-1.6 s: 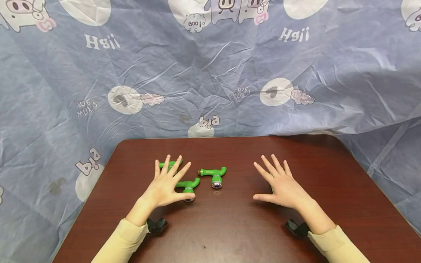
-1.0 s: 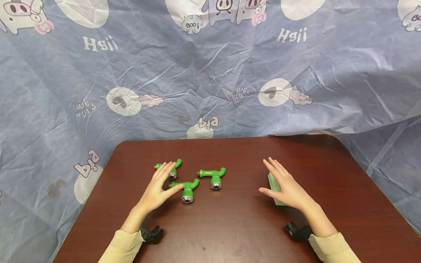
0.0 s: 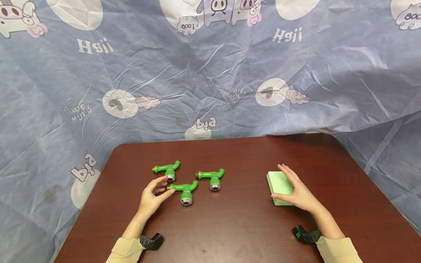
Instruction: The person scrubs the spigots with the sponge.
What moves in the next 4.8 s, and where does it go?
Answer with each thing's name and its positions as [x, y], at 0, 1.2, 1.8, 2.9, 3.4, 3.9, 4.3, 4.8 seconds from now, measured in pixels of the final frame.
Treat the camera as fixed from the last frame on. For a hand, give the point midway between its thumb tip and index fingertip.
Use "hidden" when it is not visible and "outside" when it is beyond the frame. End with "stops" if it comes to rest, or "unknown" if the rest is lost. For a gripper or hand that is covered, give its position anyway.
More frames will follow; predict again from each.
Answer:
green spigot with chrome cap: [186, 190] [186, 190] [186, 190] [186, 191] [187, 192] [184, 189] [189, 179] [202, 171]
pale green rectangular sponge: [281, 188] [281, 187] [279, 184] [281, 182] [280, 179] [279, 176] [274, 173] [266, 166]
left hand: [174, 184] [177, 188] [179, 189] [178, 188] [178, 190] [175, 186] [178, 177] [190, 166]
right hand: [281, 180] [287, 189] [284, 185] [286, 182] [285, 179] [285, 176] [281, 173] [271, 167]

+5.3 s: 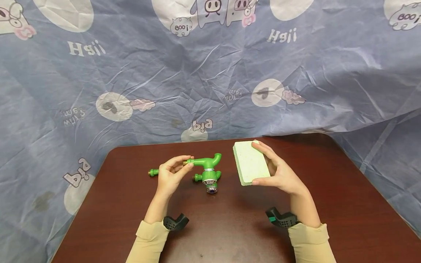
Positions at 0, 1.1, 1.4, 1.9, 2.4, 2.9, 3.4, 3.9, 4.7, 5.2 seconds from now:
green spigot with chrome cap: [208, 164] [216, 167] [216, 168] [215, 168] [217, 169] [213, 171] [211, 170] [217, 167] [209, 170] [217, 168]
pale green rectangular sponge: [251, 163] [240, 172] [238, 173] [237, 176] [239, 175] [234, 179] [232, 179] [240, 175] [231, 179] [238, 174]
left hand: [196, 162] [203, 165] [203, 165] [207, 167] [207, 166] [213, 170] [212, 169] [207, 166] stops
right hand: [258, 164] [247, 170] [245, 171] [243, 173] [245, 172] [239, 174] [236, 175] [245, 169] [235, 171] [243, 166]

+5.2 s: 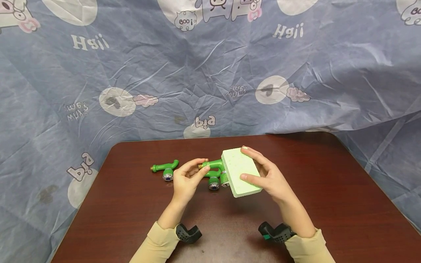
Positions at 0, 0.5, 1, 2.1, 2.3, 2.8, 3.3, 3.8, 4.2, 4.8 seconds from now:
pale green rectangular sponge: [241, 172] [250, 165] [248, 169] [236, 174] [235, 174] [236, 175] [239, 173] [239, 173] [244, 169] [251, 168]
right hand: [246, 164] [255, 157] [253, 161] [242, 164] [241, 164] [241, 165] [244, 163] [244, 164] [250, 160] [256, 161]

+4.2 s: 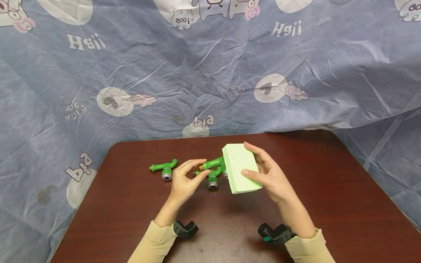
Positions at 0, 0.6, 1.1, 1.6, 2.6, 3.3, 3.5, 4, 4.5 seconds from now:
pale green rectangular sponge: [242, 168] [249, 167] [245, 169] [247, 168] [251, 164] [246, 170] [247, 170] [252, 166] [246, 172]
right hand: [248, 159] [254, 160] [250, 163] [252, 162] [257, 155] [252, 161] [252, 162] [258, 157] [251, 163]

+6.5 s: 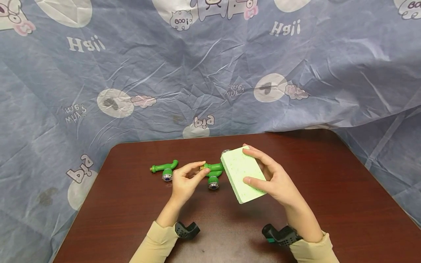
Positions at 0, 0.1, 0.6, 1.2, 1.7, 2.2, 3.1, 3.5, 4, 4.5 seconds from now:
pale green rectangular sponge: [244, 175] [245, 174] [249, 168] [249, 167] [244, 170] [240, 170] [242, 169] [242, 169] [241, 170] [234, 176]
right hand: [249, 166] [251, 165] [255, 159] [255, 159] [249, 162] [245, 163] [247, 161] [247, 162] [246, 162] [238, 168]

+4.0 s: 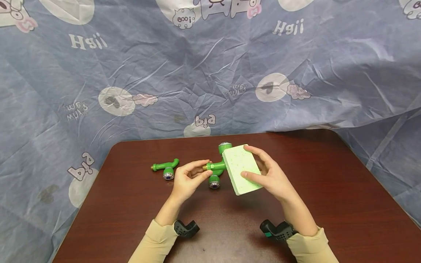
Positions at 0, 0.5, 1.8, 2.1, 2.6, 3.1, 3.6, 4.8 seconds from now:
pale green rectangular sponge: [243, 169] [236, 176] [240, 172] [243, 167] [246, 168] [247, 165] [248, 166] [237, 174]
right hand: [248, 161] [240, 167] [245, 160] [249, 156] [251, 156] [253, 153] [253, 154] [241, 163]

